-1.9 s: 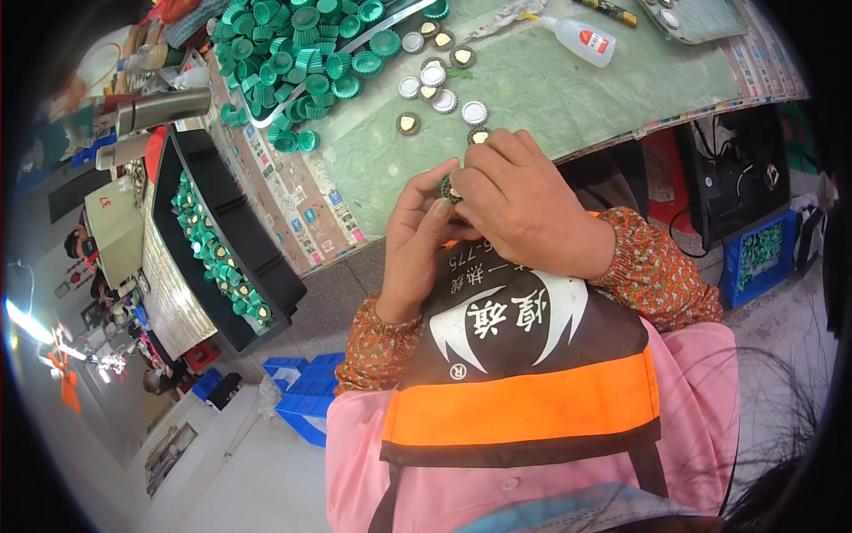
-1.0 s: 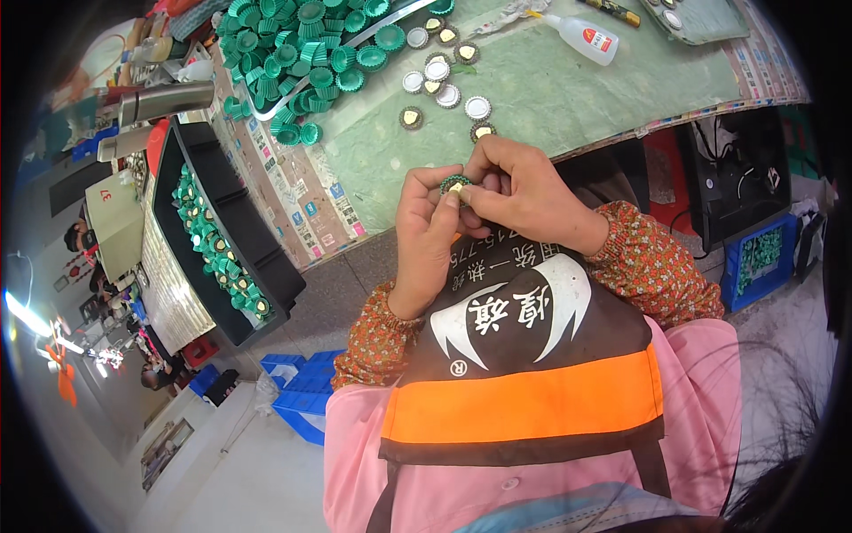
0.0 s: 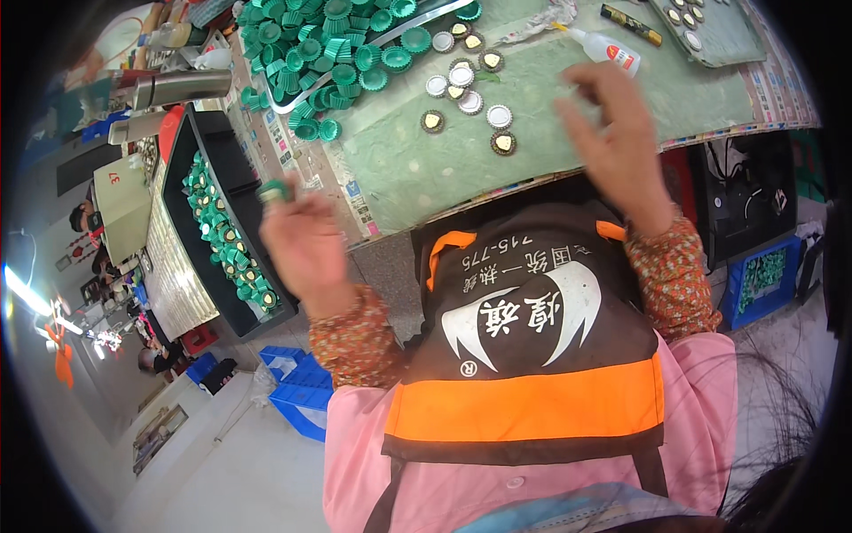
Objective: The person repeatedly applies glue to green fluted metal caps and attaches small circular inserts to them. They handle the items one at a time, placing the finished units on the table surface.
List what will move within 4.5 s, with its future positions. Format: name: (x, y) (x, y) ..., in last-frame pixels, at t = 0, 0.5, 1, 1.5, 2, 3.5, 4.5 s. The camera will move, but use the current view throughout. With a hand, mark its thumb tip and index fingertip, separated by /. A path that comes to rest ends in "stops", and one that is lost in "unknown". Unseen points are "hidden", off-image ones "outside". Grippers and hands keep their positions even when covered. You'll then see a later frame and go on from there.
white glue bottle with yellow nozzle: (608, 52) (606, 47) (617, 72) (530, 143) (499, 173) (537, 210) (607, 60)
green fluted cap: (328, 129) (328, 129) (340, 139) (479, 174) (489, 196) (471, 184) (427, 156)
left hand: (264, 209)/(275, 181) (331, 134)/(315, 122) (350, 138)/(337, 131) (486, 188)/(483, 158) (467, 186)/(484, 166) (452, 191)/(480, 167) (432, 177)/(417, 136)
right hand: (562, 106)/(573, 80) (612, 64)/(618, 27) (601, 88)/(603, 62) (504, 168)/(508, 138) (507, 180)/(501, 150) (521, 219)/(525, 190) (605, 67)/(610, 43)

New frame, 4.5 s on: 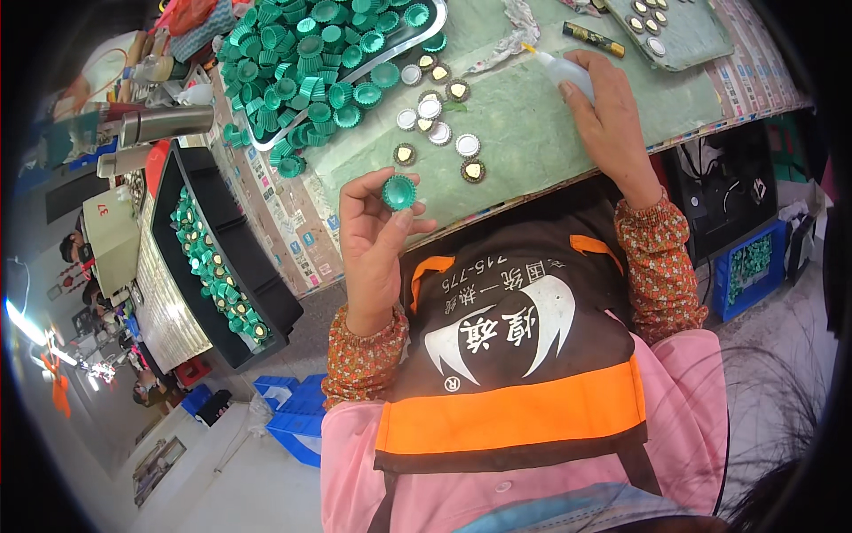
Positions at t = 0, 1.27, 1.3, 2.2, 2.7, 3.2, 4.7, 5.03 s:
green fluted cap: (398, 192) (412, 200) (412, 200) (437, 217) (440, 219) (443, 218) (449, 226) (450, 229)
round brown insert with gold center: (458, 91) (511, 142) (511, 142) (444, 219) (447, 225) (445, 224) (452, 225) (451, 230)
left hand: (406, 210)/(390, 171) (390, 213)/(413, 176) (392, 213)/(413, 176) (422, 223)/(444, 194) (434, 226)/(446, 195) (438, 224)/(442, 202) (446, 238)/(449, 211) (445, 242)/(449, 208)
right hand: (568, 86)/(572, 60) (528, 149)/(519, 122) (529, 149)/(522, 122) (464, 232)/(453, 206) (464, 243)/(457, 216) (465, 231)/(467, 209) (461, 215)/(466, 228) (461, 222)/(465, 230)

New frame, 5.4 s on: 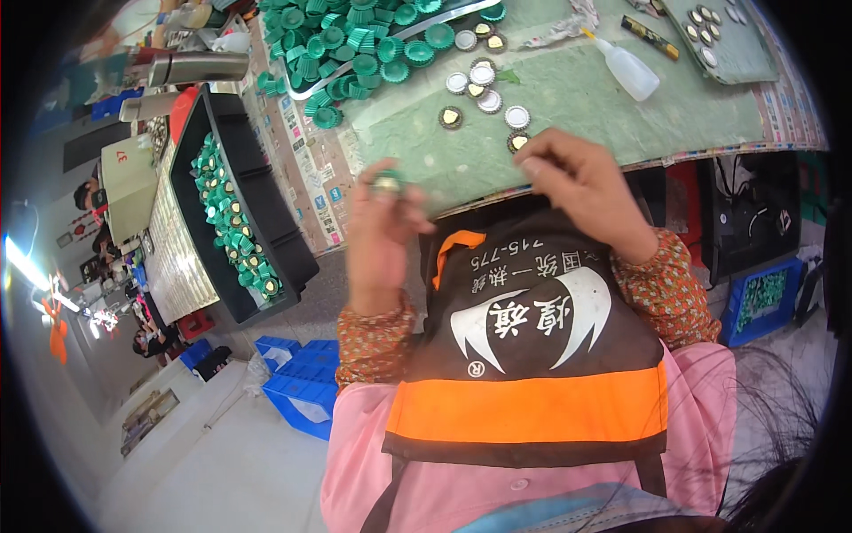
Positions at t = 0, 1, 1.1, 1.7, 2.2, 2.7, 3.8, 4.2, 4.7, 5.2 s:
white glue bottle with yellow nozzle: (630, 71) (643, 68) (647, 74) (514, 137) (520, 144) (538, 152) (543, 232) (565, 195) (625, 99) (619, 52)
green fluted cap: (326, 117) (313, 125) (311, 127) (485, 157) (500, 176) (454, 172) (478, 191) (468, 186) (445, 170) (433, 155)
left hand: (386, 192)/(388, 162) (326, 126)/(315, 117) (326, 128)/(318, 117) (496, 193)/(502, 185) (503, 199)/(494, 155) (453, 184)/(464, 151) (472, 207)/(474, 162) (452, 199)/(472, 173) (451, 189)/(429, 153) (429, 178)/(420, 135)
right hand: (530, 166)/(529, 170) (639, 75)/(642, 36) (636, 78)/(639, 44) (499, 157)/(496, 125) (507, 164)/(506, 133) (534, 162)/(528, 125) (522, 243)/(534, 220) (546, 207)/(551, 176) (617, 101)/(621, 79) (616, 56)/(624, 34)

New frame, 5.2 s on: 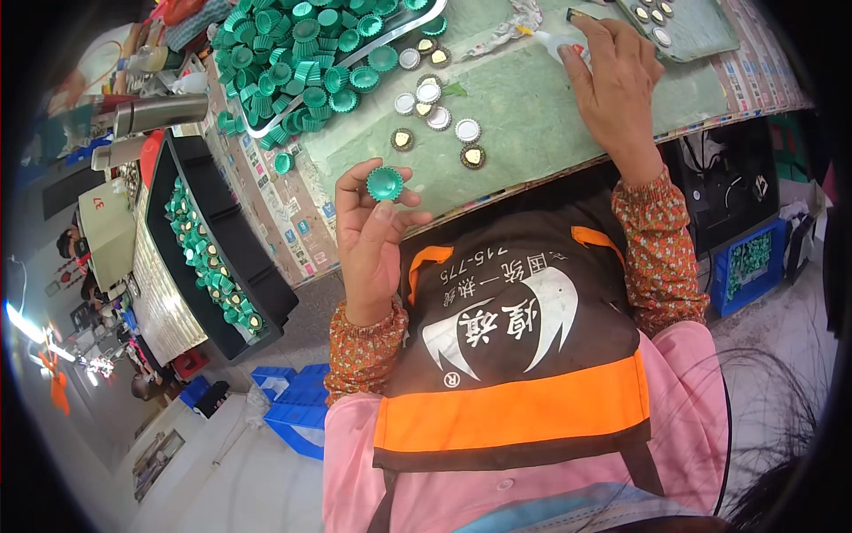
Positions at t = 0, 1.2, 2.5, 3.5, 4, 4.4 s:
green fluted cap: (385, 183) (415, 188) (440, 202) (451, 210) stops
round brown insert with gold center: (467, 131) (516, 134) (459, 198) (460, 209) stops
left hand: (387, 202)/(375, 159) (401, 202)/(416, 166) (432, 216)/(441, 180) (440, 214)/(456, 186) (444, 217)/(459, 189) (448, 220)/(457, 190)
right hand: (566, 52)/(573, 28) (545, 140)/(531, 125) (479, 214)/(468, 184) (478, 227)/(477, 201) (478, 226)/(478, 203) (478, 232)/(474, 208)

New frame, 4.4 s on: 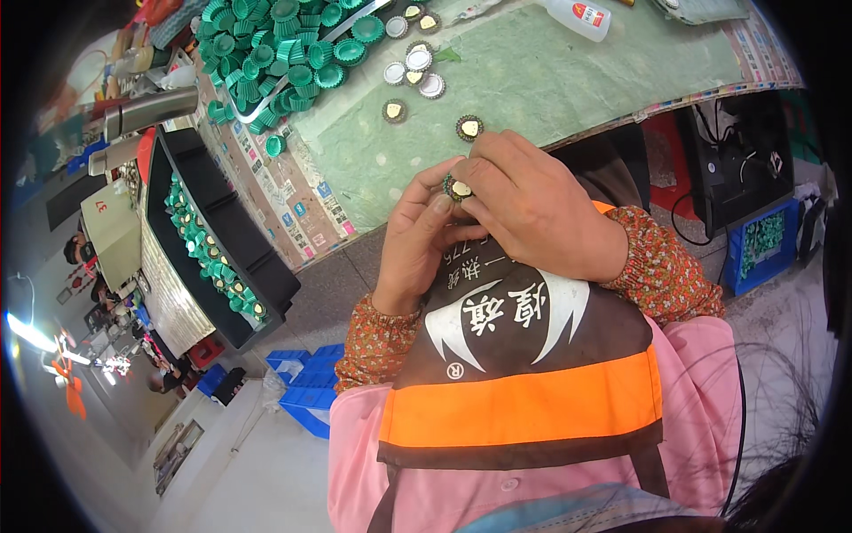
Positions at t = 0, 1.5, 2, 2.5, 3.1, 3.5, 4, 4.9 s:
white glue bottle with yellow nozzle: (578, 15) (578, 15) (578, 15) (576, 13) (483, 130) (478, 165) (527, 181) (506, 211)
green fluted cap: (274, 145) (274, 145) (274, 145) (273, 148) (442, 155) (478, 208) (429, 168) (439, 179)
left hand: (446, 194)/(456, 162) (465, 194)/(461, 178) (202, 250)/(200, 219) (277, 148)/(267, 143) (445, 163)/(433, 147) (459, 189)/(475, 158) (407, 177)/(440, 142) (422, 187)/(443, 150)
right hand: (479, 206)/(472, 180) (476, 190)/(484, 186) (592, 19)/outside (585, 26)/outside (459, 164)/(464, 121) (483, 187)/(468, 145) (512, 202)/(504, 146) (488, 230)/(491, 191)

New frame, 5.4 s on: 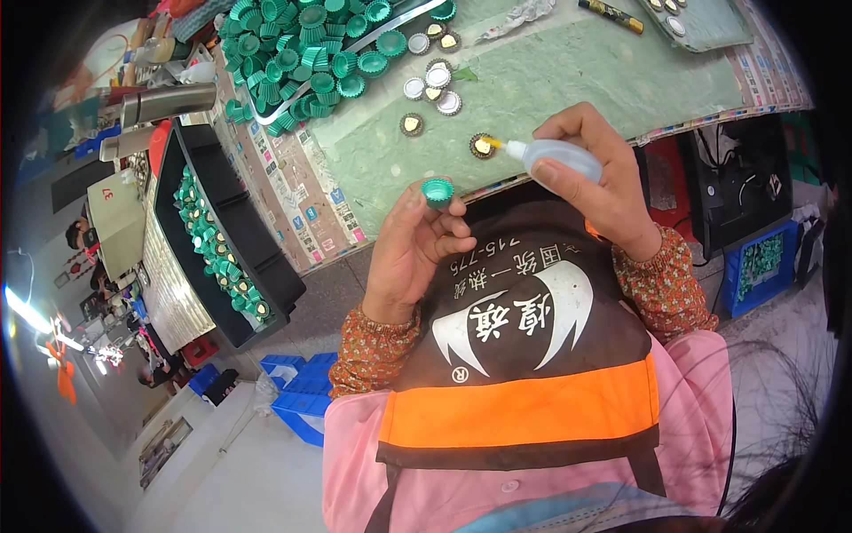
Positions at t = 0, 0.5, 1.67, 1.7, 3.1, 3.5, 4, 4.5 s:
white glue bottle with yellow nozzle: (562, 161) (582, 77) (589, 46) stops
green fluted cap: (437, 191) (420, 185) (398, 178) (401, 180) (441, 183) (444, 187) (451, 196) (453, 201)
round brown insert with gold center: (447, 103) (447, 103) (464, 111) (474, 112) (520, 148) (508, 155) (462, 199) (462, 204)
left hand: (411, 197)/(443, 181) (430, 203)/(407, 171) (388, 192)/(396, 153) (389, 194)/(398, 155) (421, 194)/(439, 160) (423, 197)/(445, 163) (436, 202)/(460, 172) (442, 204)/(462, 175)
right hand: (538, 167)/(546, 143) (572, 88)/(577, 61) (480, 113)/(473, 102) (493, 115)/(484, 105) (543, 161)/(539, 134) (522, 171)/(520, 141) (483, 218)/(471, 187) (481, 227)/(474, 199)

